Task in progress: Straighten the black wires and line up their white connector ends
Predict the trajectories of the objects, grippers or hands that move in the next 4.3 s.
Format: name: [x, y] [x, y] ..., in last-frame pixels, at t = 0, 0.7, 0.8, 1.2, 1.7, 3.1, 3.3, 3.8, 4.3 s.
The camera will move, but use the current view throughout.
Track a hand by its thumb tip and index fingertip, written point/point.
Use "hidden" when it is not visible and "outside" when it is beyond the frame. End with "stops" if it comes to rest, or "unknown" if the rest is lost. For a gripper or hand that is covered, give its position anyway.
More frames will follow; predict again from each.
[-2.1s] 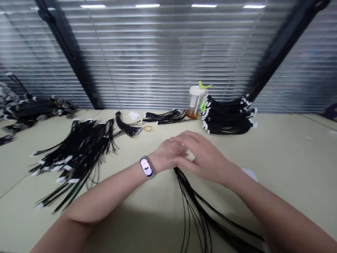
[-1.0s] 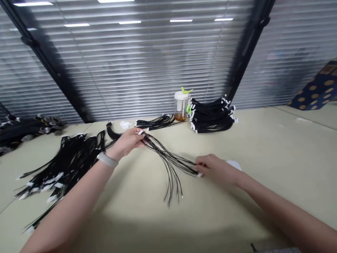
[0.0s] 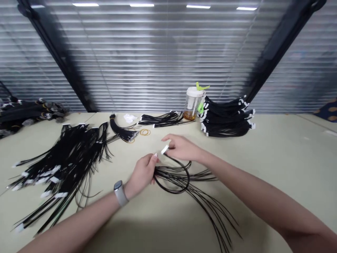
black wire bundle with white connectors: [179, 177] [173, 172] [171, 170] [170, 172] [171, 176] [169, 173] stops
left hand: [158, 153]/[159, 164] [151, 150]/[153, 164] [149, 150]/[153, 163] [150, 150]/[153, 163] [153, 152]/[154, 165] stops
right hand: [167, 151]/[163, 142] [176, 148]/[179, 142] [179, 156]/[185, 154] [173, 165]/[180, 173] unknown

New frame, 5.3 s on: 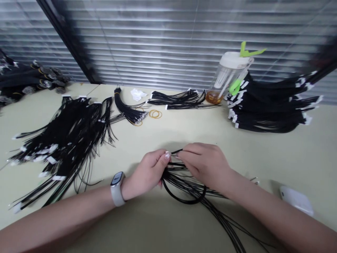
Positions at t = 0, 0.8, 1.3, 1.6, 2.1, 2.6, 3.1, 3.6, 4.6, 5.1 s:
black wire bundle with white connectors: [187, 184] [187, 174] [188, 180] [187, 180] [186, 182] [189, 176] [187, 174] [187, 179] [185, 171] [185, 180]
left hand: [171, 153]/[168, 167] [165, 144]/[167, 155] [167, 146]/[168, 157] [167, 147]/[168, 158] [168, 147]/[168, 159] [167, 145]/[167, 157] [164, 145]/[168, 157] [167, 147]/[171, 158] [163, 143]/[167, 153] [159, 147]/[166, 155]
right hand: [186, 156]/[183, 162] [192, 170]/[213, 181] unknown

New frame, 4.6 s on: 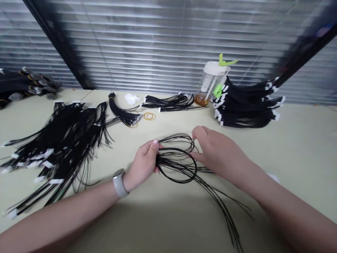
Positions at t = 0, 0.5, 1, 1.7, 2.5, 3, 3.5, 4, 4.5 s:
black wire bundle with white connectors: [179, 164] [179, 170] [182, 177] [182, 169] [181, 172] [183, 174] [182, 174] [182, 176] [183, 177]
left hand: [159, 140]/[163, 150] [155, 143]/[161, 151] [159, 148]/[163, 157] [159, 143]/[162, 153] [163, 144]/[165, 156] [164, 144]/[165, 157] [163, 145]/[166, 158] stops
right hand: [195, 151]/[196, 142] [189, 163]/[202, 175] unknown

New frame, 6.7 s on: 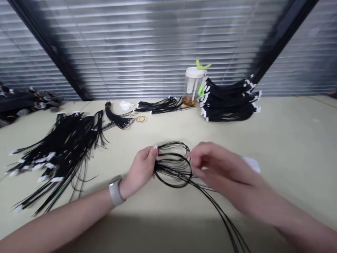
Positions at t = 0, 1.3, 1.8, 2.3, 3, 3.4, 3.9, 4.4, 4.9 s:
black wire bundle with white connectors: [176, 170] [183, 196] [185, 200] [188, 202] [186, 190] [187, 193] [188, 200] [188, 187] [186, 196]
left hand: [160, 146]/[160, 157] [159, 161]/[164, 172] [163, 168]/[167, 179] [166, 170]/[169, 181] [161, 157]/[167, 166] [164, 160]/[170, 168] [168, 164]/[171, 174] [164, 155]/[167, 164] [168, 161]/[171, 174]

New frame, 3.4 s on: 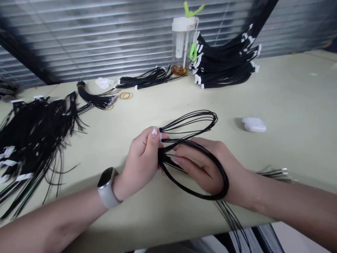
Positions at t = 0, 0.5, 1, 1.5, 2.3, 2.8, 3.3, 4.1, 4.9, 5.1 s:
black wire bundle with white connectors: [191, 163] [193, 170] [190, 157] [189, 167] [196, 181] [190, 156] [187, 156] [184, 152] [193, 170] [193, 171]
left hand: [156, 128]/[165, 140] [162, 133]/[168, 146] [156, 124]/[162, 137] [162, 130]/[168, 146] [172, 142]/[166, 162] [156, 127]/[164, 140] unknown
right hand: [179, 159]/[175, 165] [180, 156]/[177, 164] [230, 98]/[225, 95] [192, 136]/[195, 142] [182, 146]/[187, 158] [194, 131]/[197, 126] [193, 147]/[214, 157] [197, 137]/[195, 141] [181, 163]/[189, 176] [181, 163]/[186, 174]

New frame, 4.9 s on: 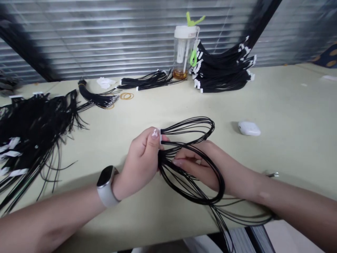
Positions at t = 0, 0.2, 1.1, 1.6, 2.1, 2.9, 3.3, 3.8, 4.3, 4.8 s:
black wire bundle with white connectors: [191, 169] [191, 169] [191, 164] [190, 165] [189, 167] [190, 177] [190, 178] [190, 178] [190, 178] [190, 181]
left hand: [157, 130]/[164, 142] [157, 129]/[164, 141] [159, 128]/[166, 142] [160, 128]/[165, 145] [161, 130]/[166, 147] [168, 135]/[170, 151] [169, 136]/[172, 152] [169, 136]/[171, 151] [168, 135]/[170, 151] [172, 139]/[169, 157]
right hand: [180, 162]/[186, 174] [179, 161]/[184, 173] [233, 112]/[230, 93] [194, 137]/[191, 138] [191, 139]/[189, 145] [187, 146]/[186, 154] [187, 148]/[189, 157] [189, 148]/[191, 158] [188, 148]/[187, 155] [185, 147]/[181, 152]

